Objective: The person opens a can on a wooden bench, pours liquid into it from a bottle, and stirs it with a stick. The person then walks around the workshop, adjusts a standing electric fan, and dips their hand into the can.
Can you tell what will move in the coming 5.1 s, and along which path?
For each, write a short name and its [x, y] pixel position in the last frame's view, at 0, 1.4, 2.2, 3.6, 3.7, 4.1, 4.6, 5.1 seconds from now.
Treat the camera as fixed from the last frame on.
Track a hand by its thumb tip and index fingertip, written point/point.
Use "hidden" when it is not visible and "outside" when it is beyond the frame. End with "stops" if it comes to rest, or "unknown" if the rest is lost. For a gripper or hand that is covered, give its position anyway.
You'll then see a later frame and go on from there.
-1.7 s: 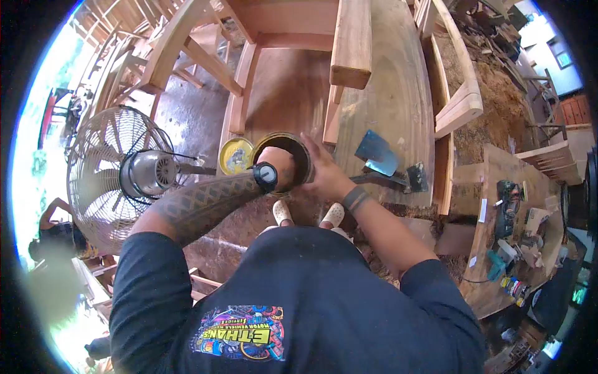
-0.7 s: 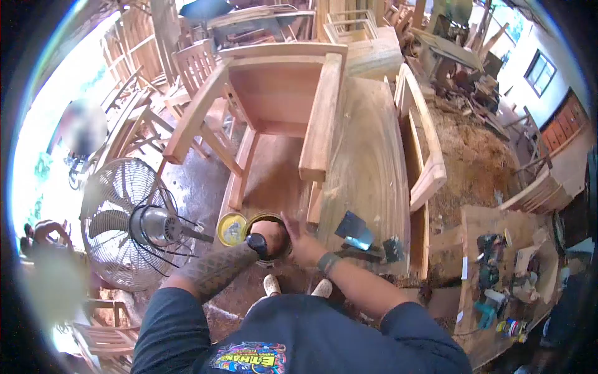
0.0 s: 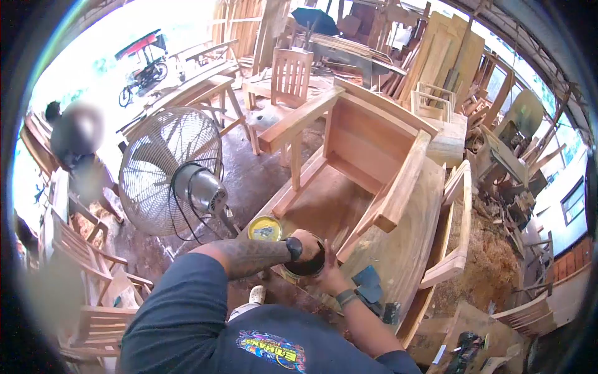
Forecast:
yellow metal can: [305, 257] [284, 263] [284, 262] [283, 264] [283, 262] [283, 256] [294, 253] [299, 252]
left hand: [311, 255]/[309, 254] [322, 261]/[324, 251] [324, 260]/[324, 252] [328, 260]/[326, 255] [330, 261]/[328, 256] [312, 263]/[310, 258] [310, 258]/[311, 253] [311, 253]/[309, 249]

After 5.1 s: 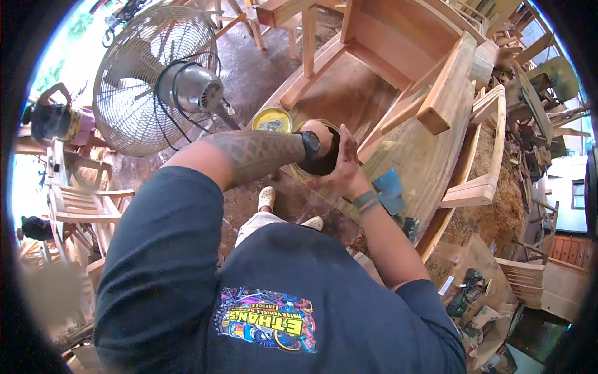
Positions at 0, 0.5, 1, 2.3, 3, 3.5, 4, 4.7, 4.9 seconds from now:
yellow metal can: [316, 150] [323, 150] [319, 154] [337, 159] stops
metal standing electric fan: [176, 86] [176, 86] [176, 86] [167, 78] [146, 89] [151, 54] [154, 37] [162, 37] [162, 37]
left hand: [326, 150]/[324, 146] [322, 162]/[318, 160] [96, 103]/[94, 100] [89, 101]/[98, 83] [77, 127]/[82, 116] [92, 76]/[96, 71] [100, 54]/[104, 53] [84, 94]/[86, 87] [80, 127]/[79, 121]
right hand: [311, 181]/[347, 124] [311, 181]/[346, 126] [289, 159]/[305, 111] [147, 113]/[151, 75] [144, 103]/[141, 70] [147, 66]/[149, 37] [147, 44]/[151, 21] [101, 28]/[105, 16] [84, 65]/[81, 55]

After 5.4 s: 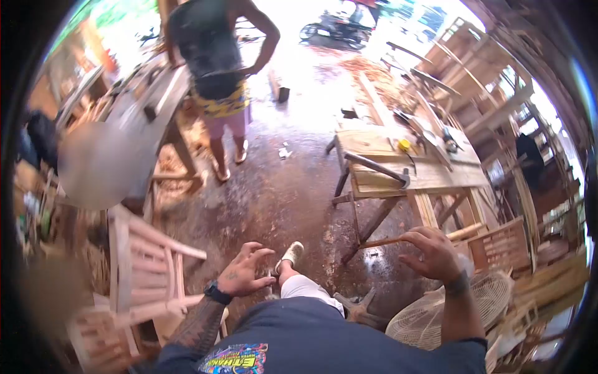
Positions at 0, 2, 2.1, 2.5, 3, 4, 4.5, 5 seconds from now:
left hand: [274, 282]/[271, 252] [361, 110]/[365, 112] unknown
right hand: [404, 259]/[406, 239] [316, 192]/[317, 198] unknown

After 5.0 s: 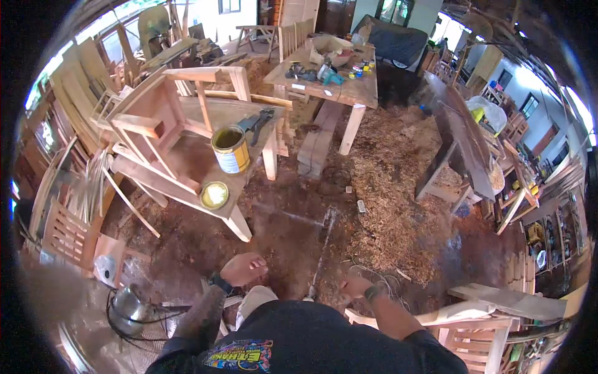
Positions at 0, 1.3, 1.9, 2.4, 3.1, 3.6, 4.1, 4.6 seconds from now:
left hand: [267, 270]/[263, 265] [239, 145]/[208, 140] stops
right hand: [340, 293]/[342, 287] [232, 149]/[231, 153] [227, 148]/[229, 149] stops

